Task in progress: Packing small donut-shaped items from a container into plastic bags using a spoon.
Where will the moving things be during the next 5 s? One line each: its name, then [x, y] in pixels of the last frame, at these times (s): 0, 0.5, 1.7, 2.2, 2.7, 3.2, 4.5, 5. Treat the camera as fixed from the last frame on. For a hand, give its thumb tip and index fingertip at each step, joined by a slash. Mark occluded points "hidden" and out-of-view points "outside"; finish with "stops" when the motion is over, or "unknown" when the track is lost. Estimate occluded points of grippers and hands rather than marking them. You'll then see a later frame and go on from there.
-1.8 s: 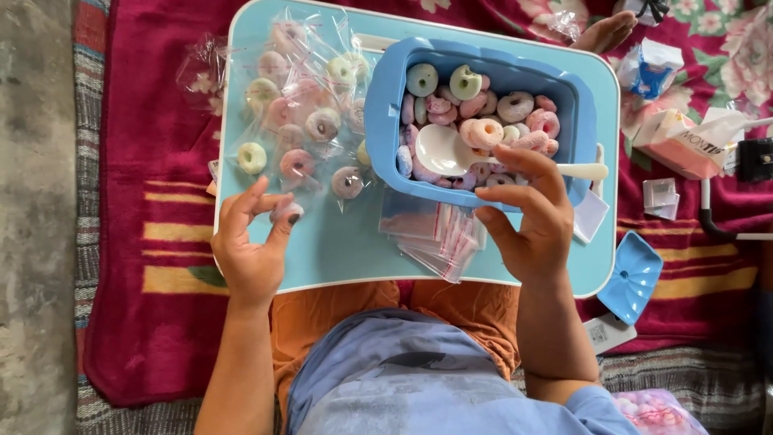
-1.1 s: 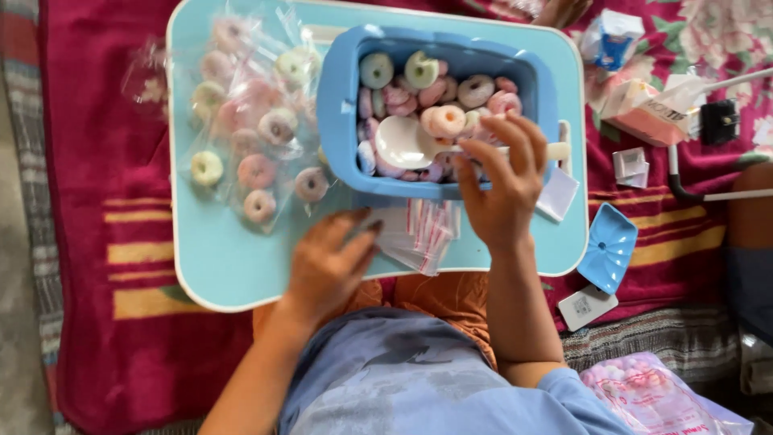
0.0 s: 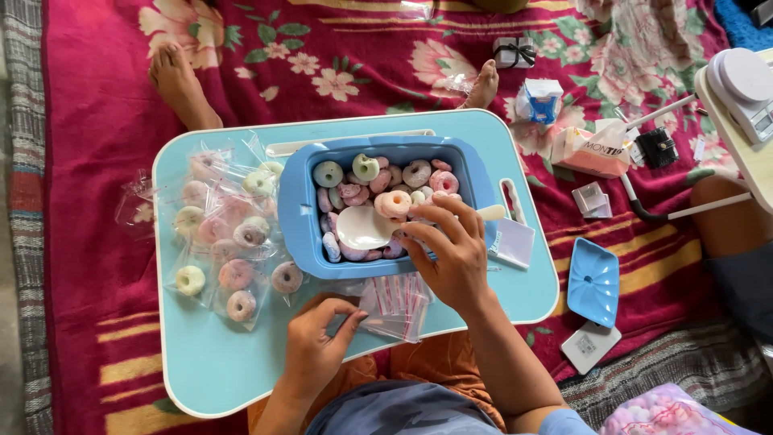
clear zip bag for purple donut candy: [368, 312] [380, 308] [389, 314] [387, 361] [376, 327] [370, 269] [403, 202] [400, 202]
left hand: [363, 313]/[356, 315] [366, 315]/[369, 297] [343, 349]/[377, 335] [365, 340]/[380, 342] [368, 327]/[361, 333] [366, 287]/[355, 267] [380, 216]/[377, 178] [381, 216]/[376, 174]
right hand: [405, 233]/[405, 229] [387, 338]/[374, 290] [396, 320]/[399, 327] [409, 235]/[398, 237] [403, 181]/[431, 184] [410, 167]/[420, 167] [432, 199]/[422, 189] [432, 199]/[422, 188]

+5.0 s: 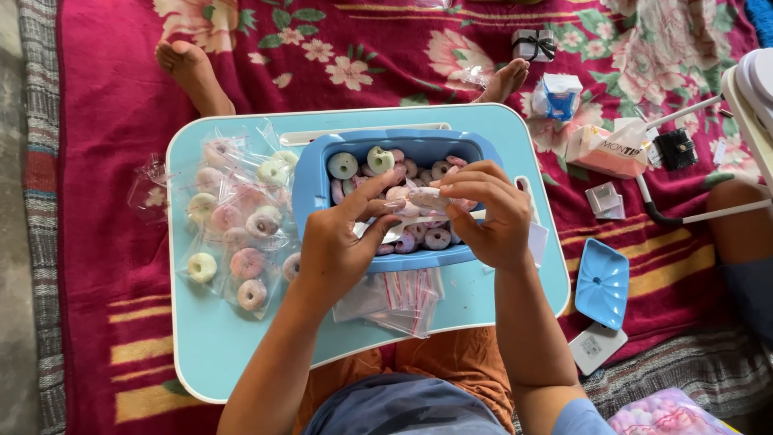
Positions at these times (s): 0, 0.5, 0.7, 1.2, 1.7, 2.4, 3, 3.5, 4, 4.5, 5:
clear zip bag for purple donut candy: [417, 203] [410, 209] [400, 212] [389, 212] [404, 243] [280, 216] [274, 219] stops
empty clear zip bag: hidden hidden hidden hidden hidden hidden [362, 295] [362, 295] [369, 306] [375, 304] [404, 256]
left hand: [397, 216]/[395, 174] [405, 221]/[406, 193] [402, 222]/[398, 199] [403, 226]/[397, 206] [403, 266]/[395, 235] [281, 228]/[256, 208] [378, 320]/[373, 322] [379, 314]/[384, 311] [386, 308]/[373, 307] [386, 299]/[382, 301] [401, 250]/[404, 248]
right hand: [449, 201]/[440, 190] [436, 207]/[426, 194] [429, 214]/[417, 207] [398, 236]/[396, 222] [400, 260]/[400, 255] [406, 242]/[404, 220] [410, 238]/[408, 217] [408, 237]/[407, 218] [407, 236]/[404, 219] [407, 237]/[405, 222] [413, 238]/[408, 222]

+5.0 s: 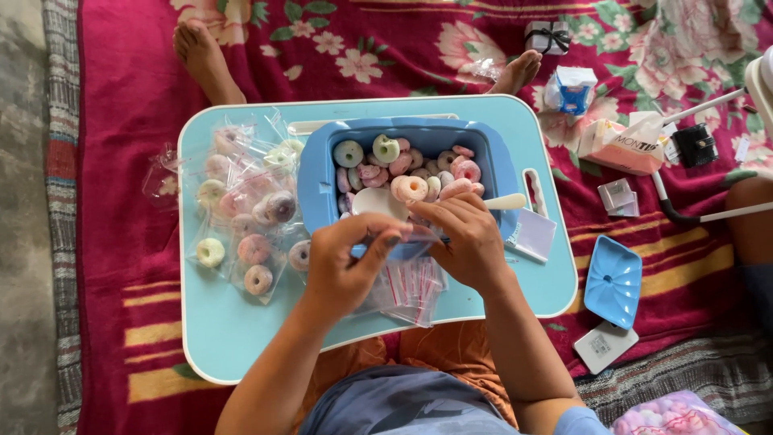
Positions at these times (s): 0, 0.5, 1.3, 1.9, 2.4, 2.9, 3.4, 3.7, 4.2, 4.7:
blue plastic tub of donut candies: [407, 188] [407, 188] [407, 188] [407, 188] [403, 187] [394, 185] stops
small blue ribbed tray: [614, 280] [614, 280] [622, 280] [621, 269] [607, 133] [511, 149] stops
clear zip bag for purple donut candy: [280, 207] [280, 207] [280, 207] [280, 207] [280, 207] [280, 207] [280, 207] [280, 207] [280, 207] [372, 291]
empty clear zip bag: [405, 242] [406, 210] hidden hidden hidden [405, 177] stops
left hand: [400, 233]/[404, 232] [403, 185]/[408, 189] [403, 193]/[403, 182] [357, 157]/[340, 140] [337, 261]/[353, 231] [331, 248]/[332, 240] [307, 232]/[313, 238] [239, 226]/[237, 201] [235, 206]/[234, 201] [375, 302]/[367, 291]
right hand: [415, 224]/[410, 209] [427, 212]/[417, 203] [584, 285]/[598, 285] [619, 297]/[621, 296] [606, 191]/[608, 184] [511, 199]/[509, 184] [527, 200]/[497, 182] [547, 155]/[541, 146] [508, 220]/[509, 206] [378, 307]/[392, 262]

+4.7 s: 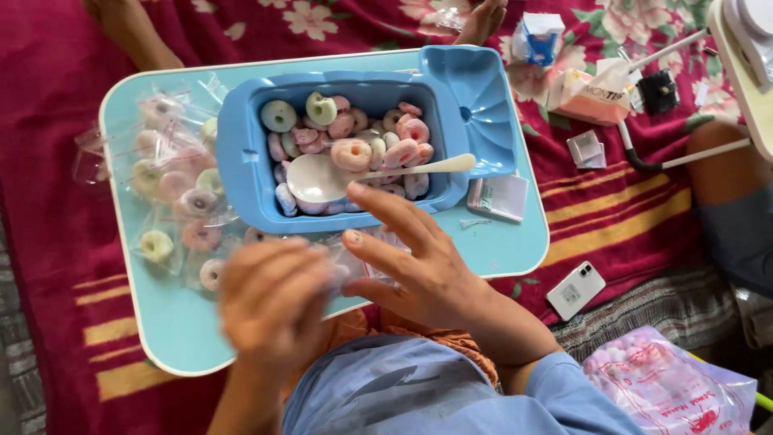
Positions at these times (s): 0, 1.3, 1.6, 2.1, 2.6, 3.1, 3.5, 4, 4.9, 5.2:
bagged pale pink donut candy: [214, 274] [214, 274] [220, 270] [203, 274] [322, 285] [382, 295] [525, 41] [478, 74] stops
clear zip bag for purple donut candy: [336, 268] [481, 82] stops
left hand: [337, 282]/[329, 270] [215, 262]/[172, 229] [251, 269]/[199, 241] [195, 283]/[194, 251] [313, 296]/[305, 270] [357, 308]/[316, 287] [323, 303]/[270, 281] [307, 290]/[269, 266] [159, 259]/[134, 225] [168, 274]/[151, 257]
right hand: [343, 286]/[349, 237] [536, 5]/outside [614, 56]/[593, 60] [537, 140]/[527, 144] [338, 306]/[301, 243] [385, 297]/[365, 286] [552, 27]/outside [504, 66]/[485, 36] [514, 128]/[566, 48] [472, 191]/[512, 132]

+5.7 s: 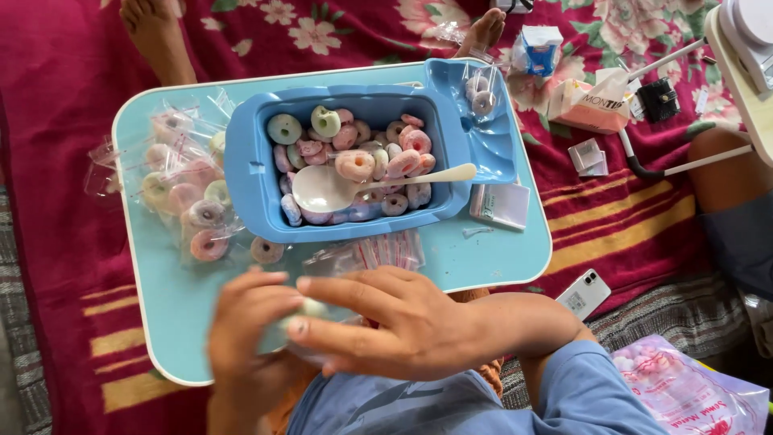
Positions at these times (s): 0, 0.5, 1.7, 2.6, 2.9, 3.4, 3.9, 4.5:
bagged pale green donut candy: [304, 317] [499, 42] [438, 78] stops
bagged darker pink donut candy: [208, 245] [208, 245] [206, 240] [242, 303] [340, 291] [376, 240] [515, 80] [459, 100]
left hand: [328, 349]/[298, 303] [245, 314]/[199, 283] [206, 242]/[170, 212] [239, 346]/[222, 309] [341, 300]/[328, 288] [366, 260]/[335, 207] [302, 266]/[292, 220] [203, 289]/[184, 254]
right hand: [316, 364]/[296, 329] [501, 38]/[507, 30] [524, 94]/[540, 59] [369, 306]/[362, 271] [375, 303]/[355, 269] [382, 218]/[380, 171] [548, 59]/[557, 34] [470, 85]/[470, 52]

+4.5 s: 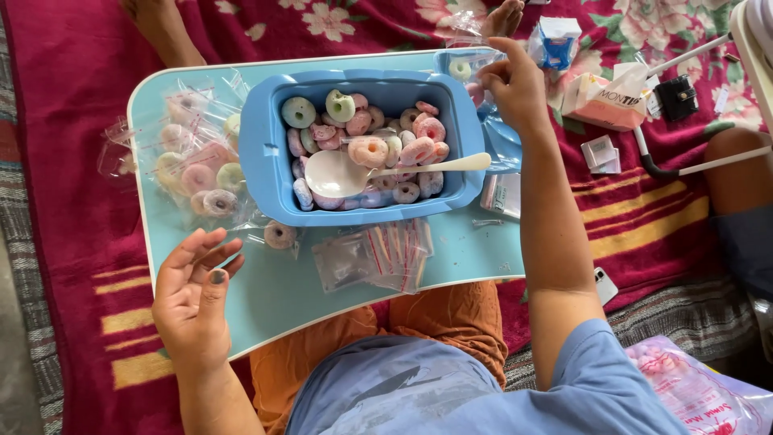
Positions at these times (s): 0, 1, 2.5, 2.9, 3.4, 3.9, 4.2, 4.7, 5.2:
blue plastic tub of donut candies: [362, 146] [362, 146] [362, 146] [362, 146] [362, 146] [362, 146] [362, 146] [388, 144] [416, 145]
small blue ribbed tray: [490, 111] [581, 98] [547, 148] [552, 142] [519, 157] [522, 154] [522, 155] [581, 129] [514, 115]
bagged pale pink donut candy: hidden [597, 52] [553, 106] [560, 96] [525, 114] [528, 113] [526, 114] [594, 84] hidden
clear zip bag for purple donut candy: hidden [601, 73] [558, 127] [566, 118] [533, 134] [534, 133] [534, 136] [602, 110] [531, 51]
bagged pale green donut candy: [460, 70] [566, 49] [522, 105] [524, 102] [495, 118] [495, 118] [495, 120] [558, 84] hidden
bagged darker pink donut candy: [476, 92] [571, 74] [530, 134] [534, 130] [506, 146] [506, 144] [506, 146] [566, 116] [487, 68]
flat pack of small zip bags: [504, 195] [504, 195] [504, 195] [504, 199] [463, 237] stops
left hand: [219, 271]/[202, 236] [233, 245]/[225, 230] unknown
right hand: [488, 76]/[489, 42] [620, 112]/[625, 93] [582, 155]/[588, 138] [596, 145]/[600, 122] [555, 160]/[562, 140] [568, 150]/[587, 131] [570, 153]/[578, 137] [619, 145]/[634, 121] [592, 87]/[594, 46]

